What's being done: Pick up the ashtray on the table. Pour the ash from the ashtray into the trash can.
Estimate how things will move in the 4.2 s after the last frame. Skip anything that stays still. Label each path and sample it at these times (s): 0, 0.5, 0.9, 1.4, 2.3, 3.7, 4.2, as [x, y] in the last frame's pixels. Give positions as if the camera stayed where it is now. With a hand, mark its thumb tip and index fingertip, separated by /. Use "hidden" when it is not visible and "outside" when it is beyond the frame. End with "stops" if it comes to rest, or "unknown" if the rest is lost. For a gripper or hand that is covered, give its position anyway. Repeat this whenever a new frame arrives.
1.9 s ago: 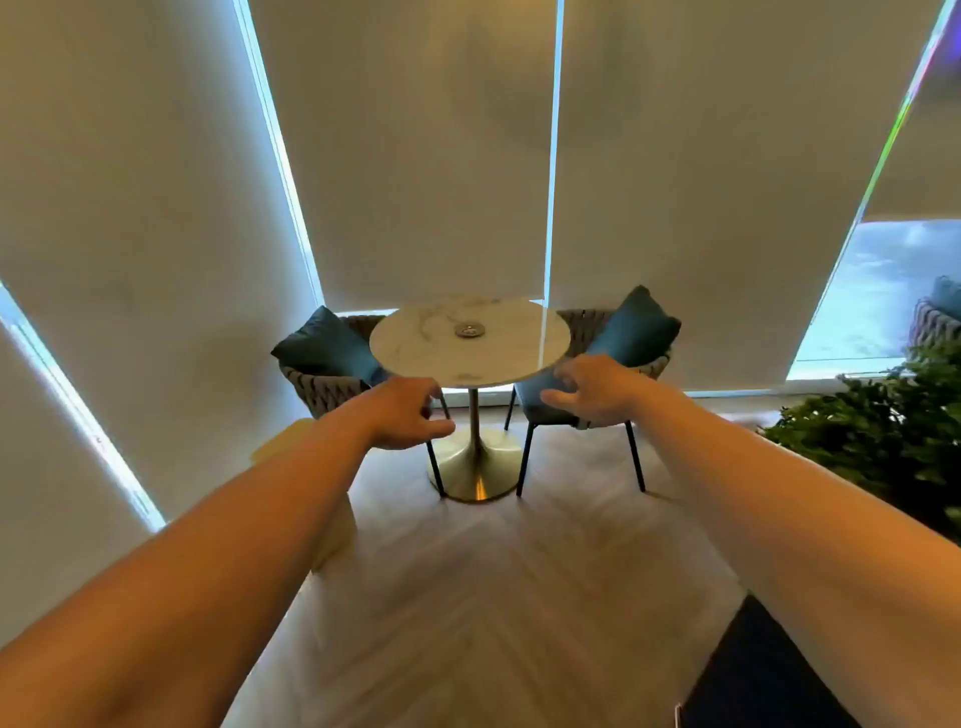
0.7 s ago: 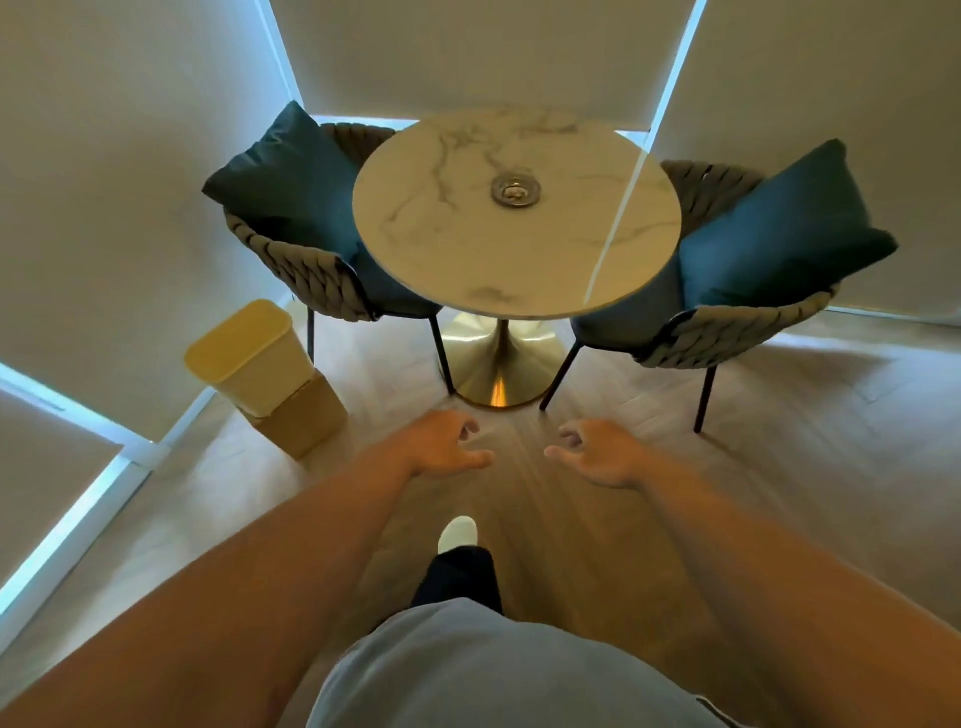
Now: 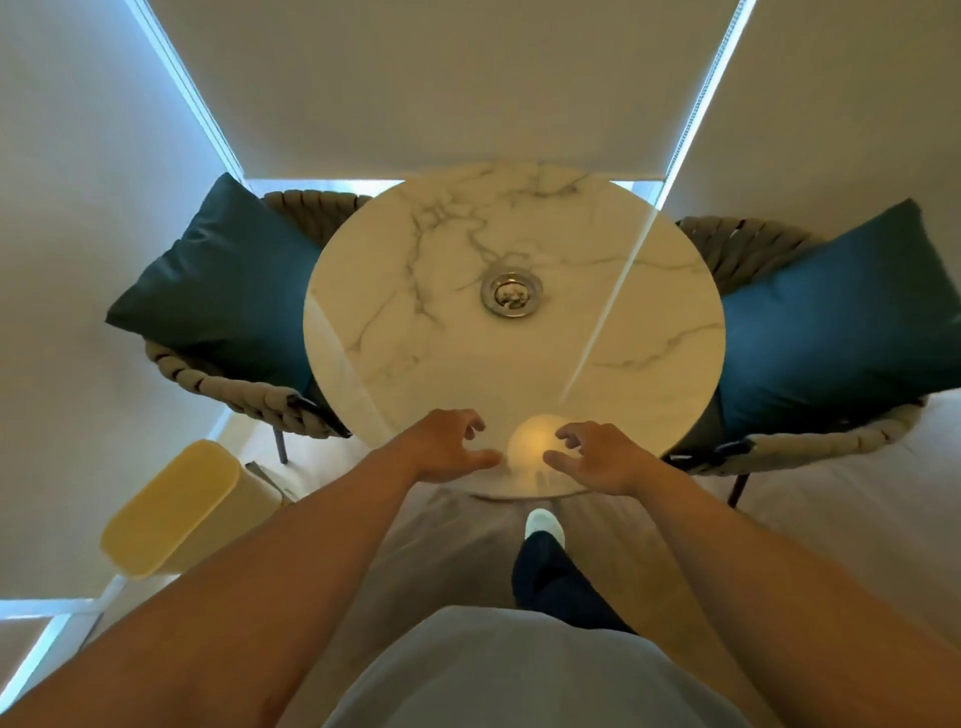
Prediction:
round metal ashtray: [512, 293] [512, 293] [512, 293] [514, 293] [476, 284] [104, 529] [87, 521]
left hand: [502, 456]/[482, 429] [511, 337]/[494, 323] [495, 308]/[474, 272] [514, 312]/[498, 266] [472, 312]/[459, 237] [128, 561]/[5, 517] [92, 551]/[9, 507]
right hand: [543, 456]/[559, 435] [538, 325]/[547, 326] [541, 288]/[544, 299] [541, 277]/[538, 291] [515, 260]/[513, 289] [128, 460]/[124, 484] [112, 478]/[123, 487]

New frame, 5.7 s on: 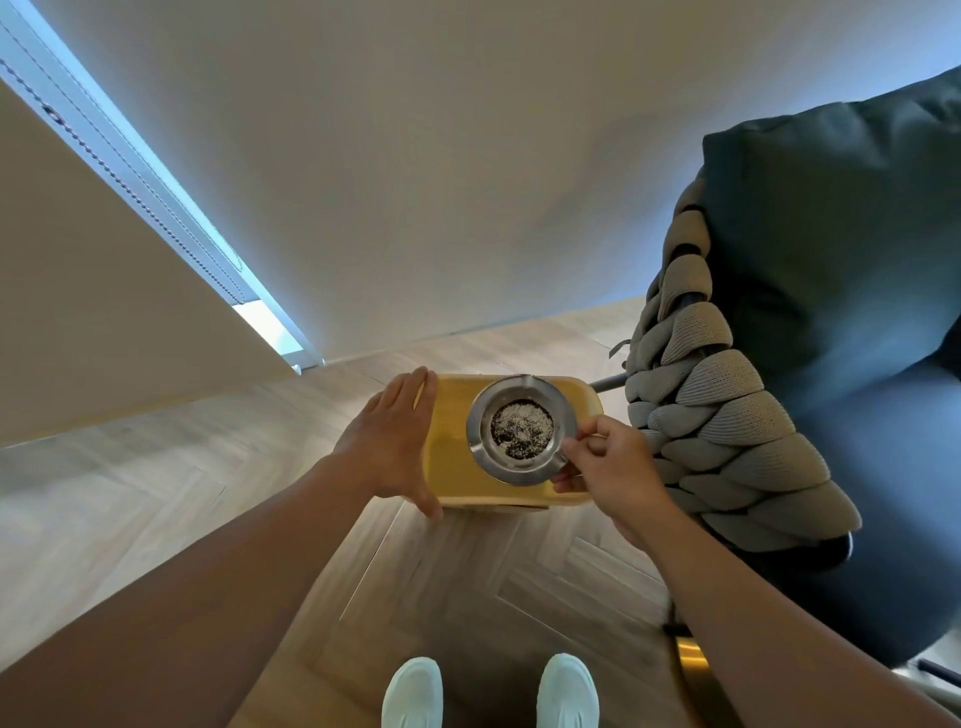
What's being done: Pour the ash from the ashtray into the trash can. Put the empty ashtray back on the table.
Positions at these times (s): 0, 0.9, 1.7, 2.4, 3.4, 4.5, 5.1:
round metal ashtray: [521, 429] [512, 411] [506, 440] [528, 434] [532, 451] hidden hidden
left hand: [450, 513]/[431, 364] [447, 518]/[429, 369] [446, 519]/[428, 370] [447, 516]/[433, 369] [461, 446]/[474, 424] unknown
right hand: [567, 442]/[567, 446] [562, 457]/[550, 430] [556, 491]/[533, 454] [568, 452]/[568, 454] [593, 461]/[589, 439] unknown

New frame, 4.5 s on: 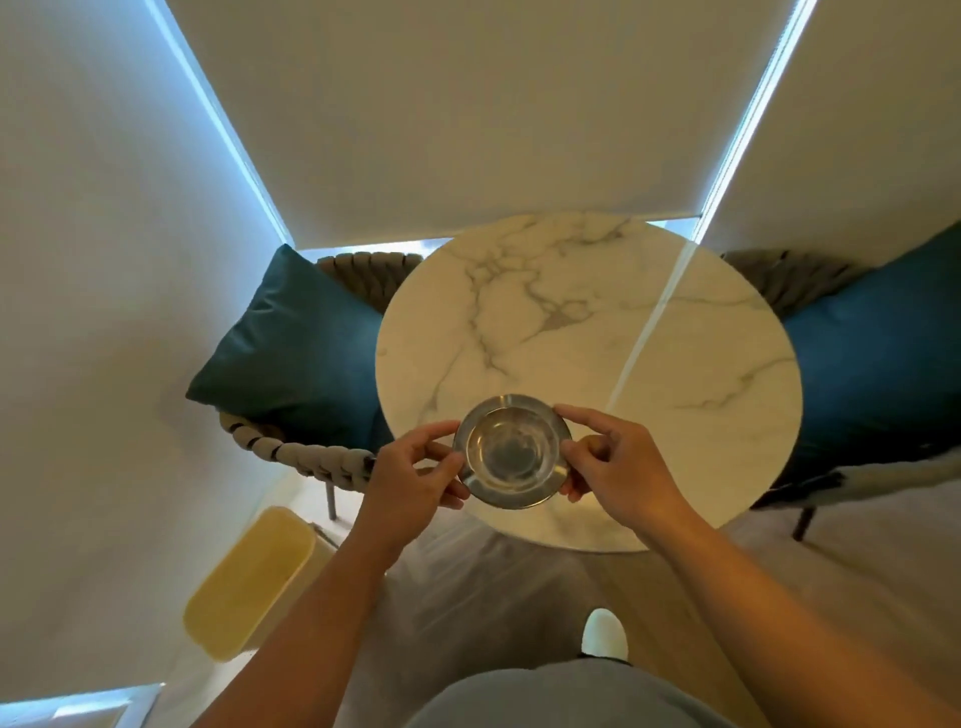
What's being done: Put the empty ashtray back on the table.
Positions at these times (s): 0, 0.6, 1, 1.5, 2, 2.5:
round metal ashtray: [512, 450] [598, 379] [581, 354] [577, 339] stops
left hand: [458, 456]/[459, 425] [558, 379]/[560, 362] [546, 355]/[552, 344] [548, 343]/[549, 326] [543, 349]/[546, 344] [545, 343]/[550, 334]
right hand: [563, 443]/[551, 411] [640, 377]/[627, 357] [614, 349]/[605, 336] [603, 332]/[602, 323] [609, 329]/[603, 328] [612, 337]/[606, 349]

